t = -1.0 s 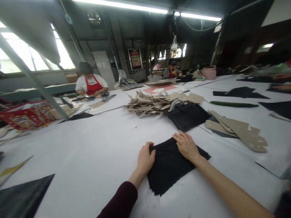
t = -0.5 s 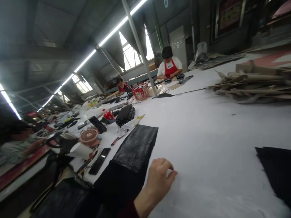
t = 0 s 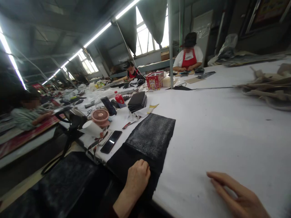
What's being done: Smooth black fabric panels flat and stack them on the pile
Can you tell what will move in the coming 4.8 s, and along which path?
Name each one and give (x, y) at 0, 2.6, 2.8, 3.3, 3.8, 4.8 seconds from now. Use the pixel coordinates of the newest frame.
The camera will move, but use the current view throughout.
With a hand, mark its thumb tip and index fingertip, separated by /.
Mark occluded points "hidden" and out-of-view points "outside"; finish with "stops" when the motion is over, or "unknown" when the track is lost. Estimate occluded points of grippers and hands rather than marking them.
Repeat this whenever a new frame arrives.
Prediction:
black fabric panel: (127, 168) (126, 170) (121, 177) (119, 179) (118, 183) (34, 215)
right hand: (205, 185)/(201, 176) (142, 173)/(141, 167) (141, 171)/(138, 165) (134, 166)/(131, 158) stops

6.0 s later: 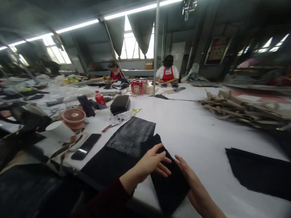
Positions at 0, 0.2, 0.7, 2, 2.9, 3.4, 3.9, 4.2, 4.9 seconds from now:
black fabric panel: (167, 180) (178, 174) (179, 184) (180, 178) (176, 171) (176, 171) (176, 172) stops
left hand: (167, 152)/(164, 145) (174, 154)/(168, 147) (178, 148)/(178, 146) (176, 155)/(180, 155) (172, 148)/(178, 148) (175, 148)/(175, 152) (175, 149)/(175, 152) (175, 150)/(175, 153) (175, 150)/(176, 151)
right hand: (182, 159)/(174, 155) (191, 168)/(193, 158) (194, 184)/(191, 166) (187, 159)/(183, 156) (186, 160)/(181, 155) stops

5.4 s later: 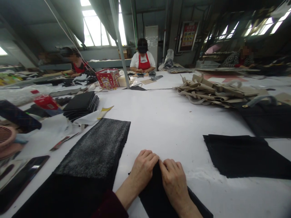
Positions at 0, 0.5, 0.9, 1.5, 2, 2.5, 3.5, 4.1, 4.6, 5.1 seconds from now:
black fabric panel: (157, 195) (162, 202) (165, 207) (170, 216) outside outside outside outside outside outside
left hand: (154, 160)/(160, 161) (153, 165)/(161, 159) (154, 168)/(161, 160) (156, 173)/(167, 166) (162, 179)/(173, 174) (166, 186)/(179, 181) (176, 199)/(193, 193) (184, 199)/(193, 188) (182, 201)/(195, 196) (181, 206)/(201, 202)
right hand: (164, 166)/(159, 163) (169, 170)/(162, 166) (174, 176)/(167, 172) (182, 184)/(173, 178) (189, 195)/(181, 187) (199, 205)/(188, 194) outside/(204, 213) (206, 213)/(200, 201) outside/(201, 208) outside/(202, 209)

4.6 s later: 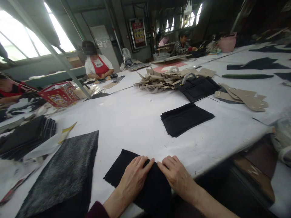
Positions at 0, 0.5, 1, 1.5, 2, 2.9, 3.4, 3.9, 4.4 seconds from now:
black fabric panel: (146, 185) (151, 184) (158, 181) (165, 169) (170, 160) (139, 183) (115, 182) (115, 165) (181, 128)
left hand: (146, 169)/(154, 160) (147, 172)/(159, 162) (149, 174)/(160, 163) (147, 173)/(163, 164) (147, 174)/(164, 164) (146, 174)/(155, 163) (120, 149)/(122, 143) (125, 157)/(126, 156) (159, 130)/(158, 134)
right hand: (163, 169)/(157, 165) (166, 171)/(158, 165) (168, 172)/(161, 166) (171, 173)/(164, 167) (174, 173)/(165, 164) (165, 176)/(158, 166) (167, 171)/(161, 165) (150, 165)/(145, 153) (198, 125)/(197, 129)

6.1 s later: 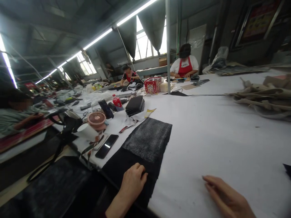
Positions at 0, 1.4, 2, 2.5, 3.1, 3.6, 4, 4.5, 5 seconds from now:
black fabric panel: (125, 173) hidden outside (213, 198) (209, 186) (207, 180) (206, 176) (204, 174) (203, 175)
right hand: (210, 190)/(205, 182) (170, 164)/(164, 168) (222, 185)/(220, 184) (214, 173)/(209, 169) (215, 174)/(209, 165) (213, 174)/(206, 165) stops

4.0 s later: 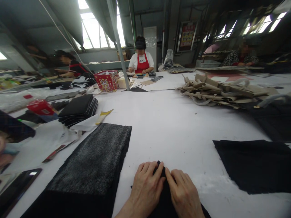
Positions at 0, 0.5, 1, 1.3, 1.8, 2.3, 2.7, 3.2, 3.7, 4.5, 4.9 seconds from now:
black fabric panel: (165, 200) (163, 199) (163, 199) (165, 206) outside outside outside outside outside outside outside
left hand: (160, 177)/(165, 164) (160, 176)/(164, 164) (159, 175)/(160, 160) (160, 176)/(166, 165) (162, 177)/(169, 169) (161, 184)/(171, 171) (164, 191)/(175, 176) (170, 196)/(183, 185) (177, 203)/(192, 196) outside/(210, 213) outside
right hand: (172, 179)/(165, 169) (172, 179)/(164, 170) (172, 179)/(165, 170) (172, 179)/(166, 169) (178, 184)/(171, 177) (184, 191)/(175, 181) (192, 199)/(181, 189) (203, 213)/(191, 200) outside/(203, 211) outside outside

